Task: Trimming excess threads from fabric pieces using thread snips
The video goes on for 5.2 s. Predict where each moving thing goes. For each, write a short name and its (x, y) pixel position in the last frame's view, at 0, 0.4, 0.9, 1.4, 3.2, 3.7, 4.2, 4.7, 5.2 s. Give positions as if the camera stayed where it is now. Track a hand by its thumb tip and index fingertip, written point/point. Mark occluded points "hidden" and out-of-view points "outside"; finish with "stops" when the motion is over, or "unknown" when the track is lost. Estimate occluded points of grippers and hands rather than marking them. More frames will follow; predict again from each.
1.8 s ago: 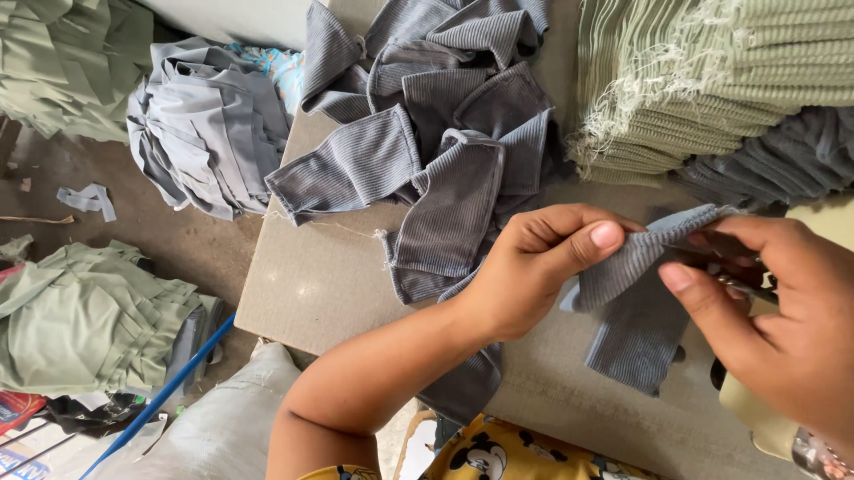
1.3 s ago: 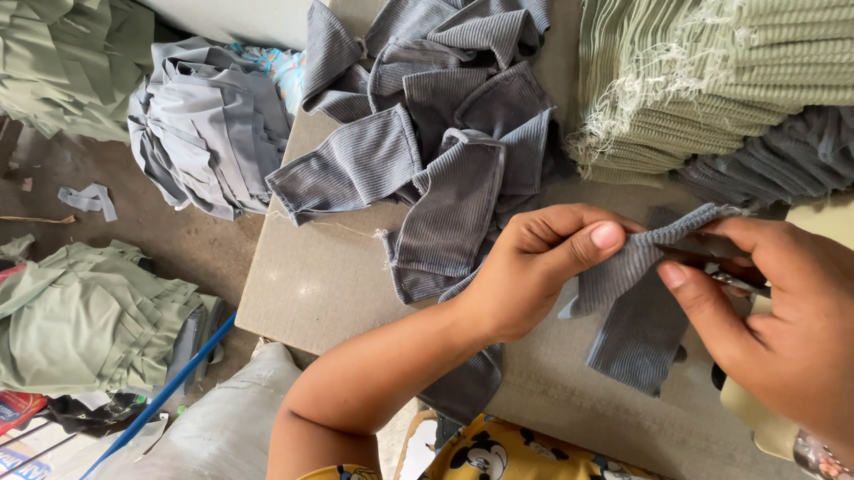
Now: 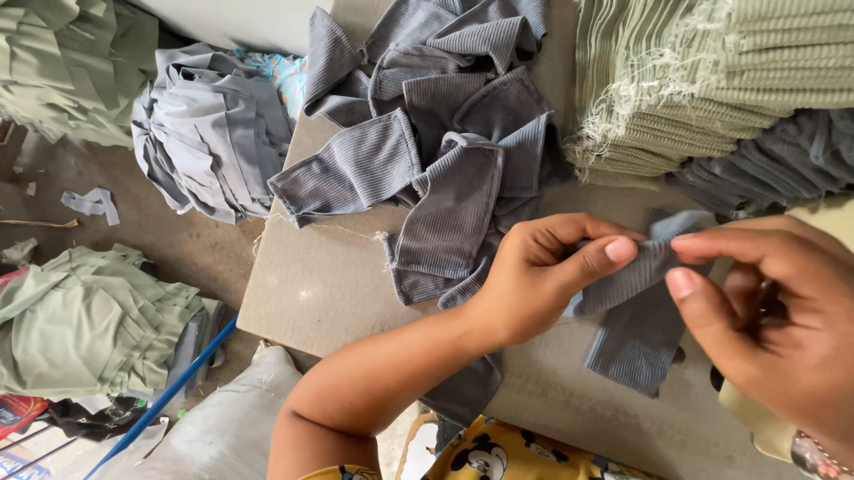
black thread snips: (766, 300) (730, 310) (750, 297) (770, 267) hidden hidden (727, 267) (594, 301) (650, 254)
gray ribbed fabric piece: (638, 264) (639, 245) (651, 241) (644, 253) hidden hidden (614, 374) stops
left hand: (625, 250)/(641, 247) (639, 275)/(644, 252) (635, 271)/(638, 253) (633, 267)/(644, 241) (416, 151)/(413, 174) (101, 358)/(70, 366) (412, 420)/(417, 433) (400, 412)/(394, 422) (442, 462)/(438, 452)
right hand: (681, 274)/(682, 249) (670, 265)/(675, 247) (672, 275)/(674, 258) (731, 287)/(729, 295) unknown

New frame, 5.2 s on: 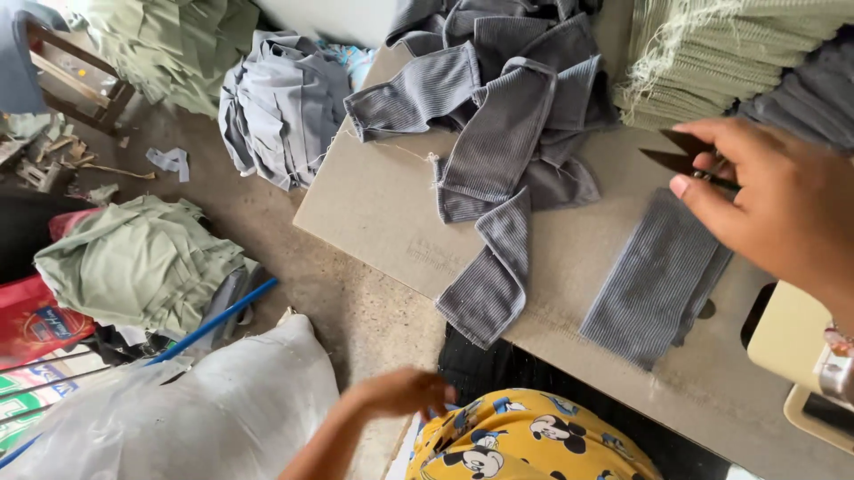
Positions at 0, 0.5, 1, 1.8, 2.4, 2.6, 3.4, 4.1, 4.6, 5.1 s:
black thread snips: (694, 160) (685, 174) (683, 208) (770, 170) (823, 172) (820, 158) (755, 198) (731, 194) (773, 202) (757, 191)
gray ribbed fabric piece: (491, 273) (531, 278) (548, 327) (661, 212) (678, 174) (674, 171) (655, 165) (650, 194) (646, 202) (632, 216)
left hand: (457, 387)/(453, 389) (539, 267)/(524, 263) (580, 307)/(564, 274) (635, 175)/(635, 158) (614, 150)/(638, 138) (622, 166)/(645, 135) (639, 185)/(646, 121) (636, 204)/(643, 110) (632, 194)/(638, 113) (630, 193)/(649, 127)
right hand: (683, 181)/(680, 134) (673, 198)/(664, 147) (646, 231)/(634, 182) (702, 190)/(700, 175) (754, 181)/(733, 172) (735, 167)/(740, 153) (689, 179)/(683, 158) (682, 192)/(667, 219) (787, 161)/(770, 185) (687, 191)/(677, 148)

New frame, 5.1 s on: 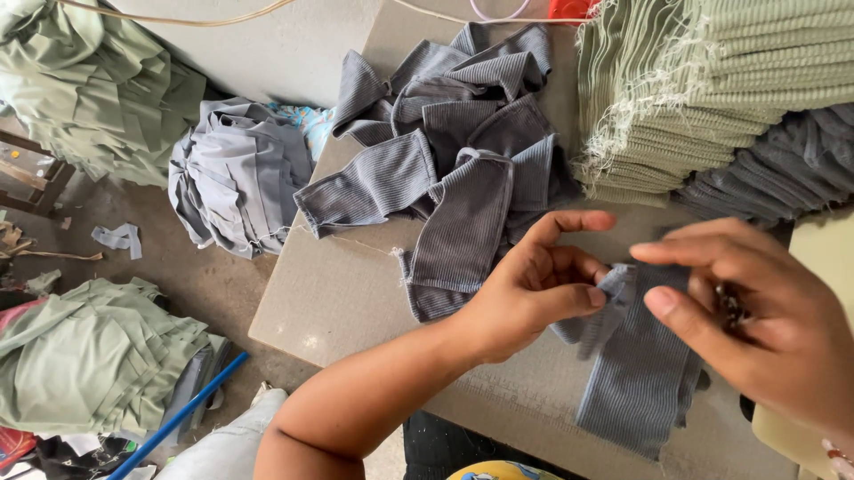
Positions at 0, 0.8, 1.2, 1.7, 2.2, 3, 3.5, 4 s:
black thread snips: (730, 304) (707, 272) (680, 284) (670, 286) (670, 291) stops
gray ribbed fabric piece: (603, 307) (602, 314) (603, 301) (606, 277) (613, 278) (613, 305) (611, 305) (616, 310)
left hand: (599, 302)/(606, 225) (594, 285)/(597, 223) (586, 277)/(584, 214) (586, 289)/(581, 219) (588, 294)/(589, 222) (577, 273)/(588, 224) stops
right hand: (657, 298)/(639, 255) (666, 305)/(672, 247) (652, 306)/(656, 265) (648, 316)/(653, 266) (651, 312)/(649, 266) (653, 312)/(646, 265) (652, 308)/(643, 265) (647, 327)/(640, 284)

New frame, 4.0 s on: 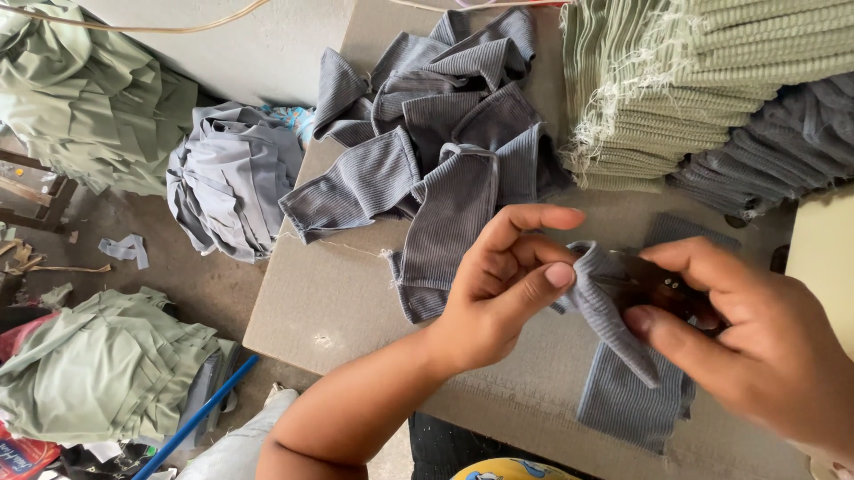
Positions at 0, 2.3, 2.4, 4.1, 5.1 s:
black thread snips: (660, 287) (790, 284) (729, 304) hidden (763, 267)
gray ribbed fabric piece: (603, 307) (596, 305) (601, 306) (568, 323) (636, 299)
left hand: (564, 273)/(572, 220) (571, 279)/(572, 224) (577, 284)/(577, 228) (559, 277)/(568, 214) (588, 288)/(613, 288)
right hand: (640, 320)/(632, 275) (738, 272)/(724, 247) (655, 301)/(642, 258) (727, 249)/(708, 210) (681, 265)/(685, 298)

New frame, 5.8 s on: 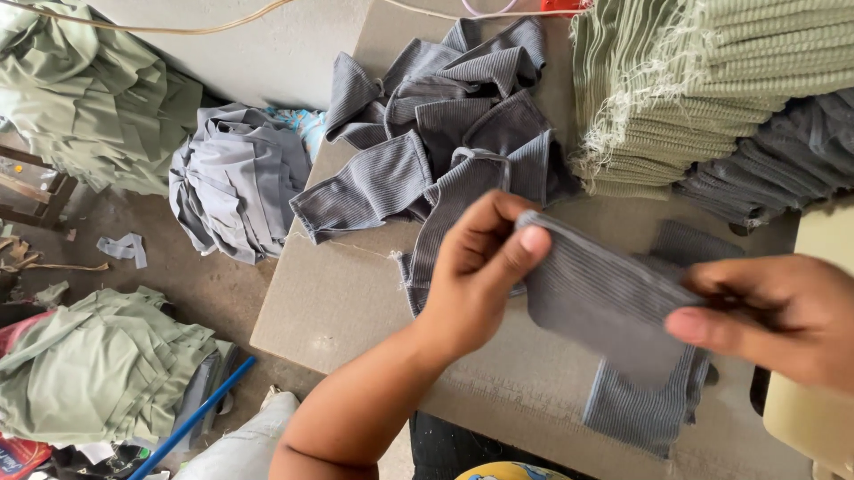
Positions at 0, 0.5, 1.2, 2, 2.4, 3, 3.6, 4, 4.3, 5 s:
black thread snips: (741, 304) (752, 308) (773, 315) (698, 281) (670, 281) (671, 285) (664, 284) (719, 314) (742, 305) (740, 297)
gray ribbed fabric piece: (603, 296) (657, 274) (638, 323) (622, 308) (627, 303) (611, 308) (613, 307) (596, 316) (606, 311) (626, 310)
left hand: (537, 235)/(531, 236) (519, 206)/(509, 219) (608, 292)/(617, 293) (595, 274)/(611, 273) (599, 278)/(608, 281) (593, 275)/(601, 279) (596, 277)/(605, 281) (591, 270)/(593, 281) (602, 277)/(607, 275) (608, 290)/(618, 287)

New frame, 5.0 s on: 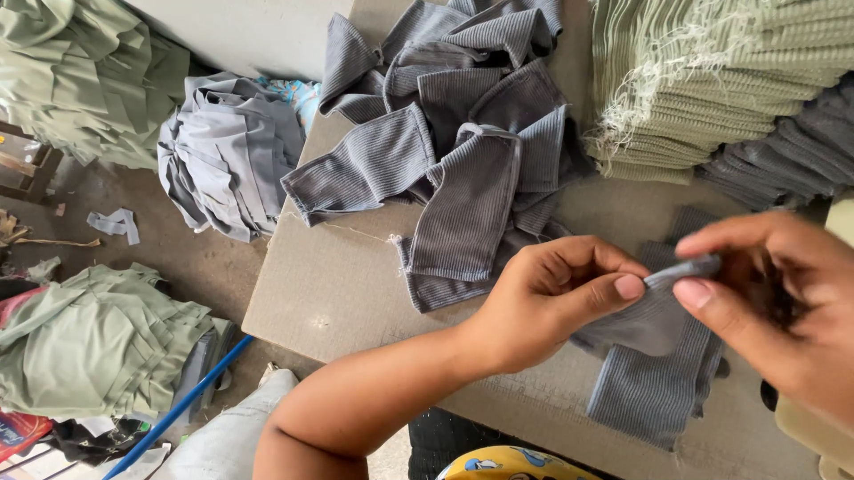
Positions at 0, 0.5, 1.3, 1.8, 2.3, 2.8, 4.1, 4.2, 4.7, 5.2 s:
black thread snips: (777, 296) (715, 274) (712, 282) (708, 282) (736, 291) (769, 303) (740, 294) (729, 305) (738, 400) hidden
gray ribbed fabric piece: (647, 307) (629, 294) (634, 285) (630, 289) (646, 282) (627, 276) (609, 372) (614, 377) (639, 321) (607, 335)
left hand: (631, 286)/(641, 282) (613, 262)/(627, 267) (617, 267)/(626, 273) (616, 274)/(619, 282) (601, 261)/(605, 273) (615, 252)/(616, 255) (657, 326)/(656, 318) (662, 343)/(653, 324) (651, 343)/(631, 328) (624, 317)/(633, 298)
right hand: (685, 294)/(690, 261) (696, 299)/(707, 248) (678, 300)/(688, 257) (670, 308)/(679, 268) (662, 327)/(696, 304) (680, 284)/(674, 260) (703, 307)/(713, 333) (698, 311)/(709, 337) (729, 325)/(760, 332) unknown

